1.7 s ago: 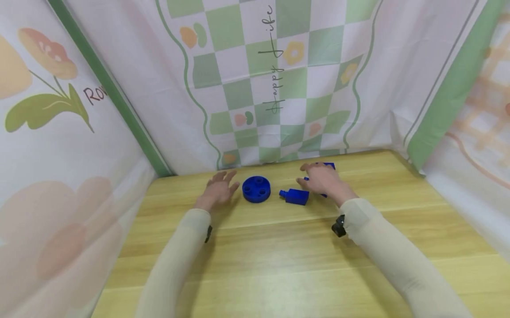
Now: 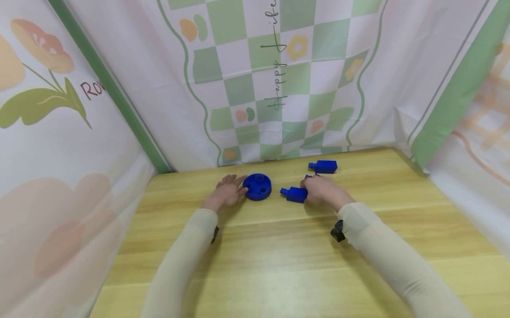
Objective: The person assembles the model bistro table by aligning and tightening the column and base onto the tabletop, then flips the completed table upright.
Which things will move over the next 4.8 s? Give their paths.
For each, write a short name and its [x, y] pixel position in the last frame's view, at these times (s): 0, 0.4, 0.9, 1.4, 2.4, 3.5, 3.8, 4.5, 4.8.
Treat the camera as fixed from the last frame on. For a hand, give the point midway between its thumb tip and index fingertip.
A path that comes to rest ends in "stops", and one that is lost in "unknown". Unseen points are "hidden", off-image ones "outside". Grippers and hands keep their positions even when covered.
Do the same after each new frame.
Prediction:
blue block leg with threaded tip: [295, 194] [295, 193] [292, 184] [290, 179] [277, 175] [267, 177] stops
right hand: [315, 196] [314, 194] [307, 182] [301, 175] [287, 171] [274, 174] [272, 174] [274, 177] [271, 179]

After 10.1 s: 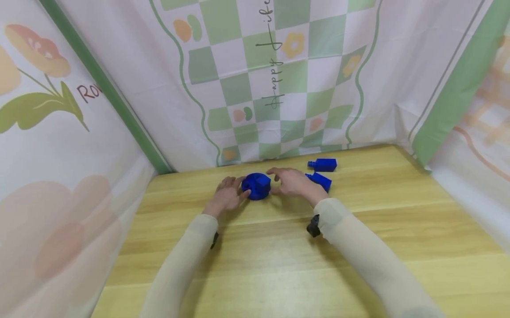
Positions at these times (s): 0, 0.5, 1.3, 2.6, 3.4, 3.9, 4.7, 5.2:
blue block leg with threaded tip: [263, 184] [261, 185] [259, 185] [253, 183] [249, 183] [248, 182] [245, 181] [244, 179]
right hand: [279, 182] [285, 181] [291, 178] [299, 176] [303, 177] [308, 177] [316, 176] [323, 176]

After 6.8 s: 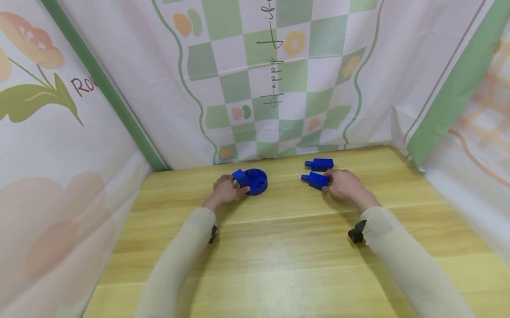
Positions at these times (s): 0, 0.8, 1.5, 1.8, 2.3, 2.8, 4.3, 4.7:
blue block leg with threaded tip: [316, 180] [311, 174] [303, 173] [300, 173] [294, 172] [286, 171] [272, 170] [268, 172]
right hand: [334, 182] [326, 172] [318, 170] [315, 170] [308, 169] [300, 169] [283, 169] [278, 170]

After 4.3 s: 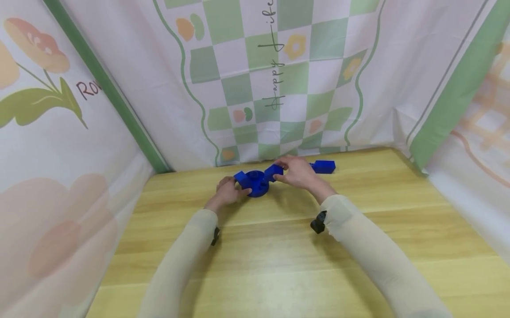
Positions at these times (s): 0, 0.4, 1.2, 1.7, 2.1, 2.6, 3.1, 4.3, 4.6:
blue block leg with threaded tip: [273, 172] [270, 174] [265, 174] [263, 175] [258, 174] [260, 171] [262, 170] [265, 173] [265, 175]
right hand: [284, 171] [280, 172] [273, 174] [273, 173] [271, 172] [269, 169] [272, 167] [272, 170] [273, 176]

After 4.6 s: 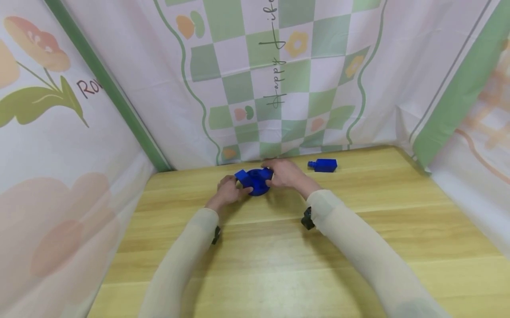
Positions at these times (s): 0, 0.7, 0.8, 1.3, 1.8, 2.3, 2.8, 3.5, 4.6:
right hand: [274, 174] [267, 173] [268, 173] [268, 169] [272, 168] [277, 171] [275, 173] [276, 175] [291, 170]

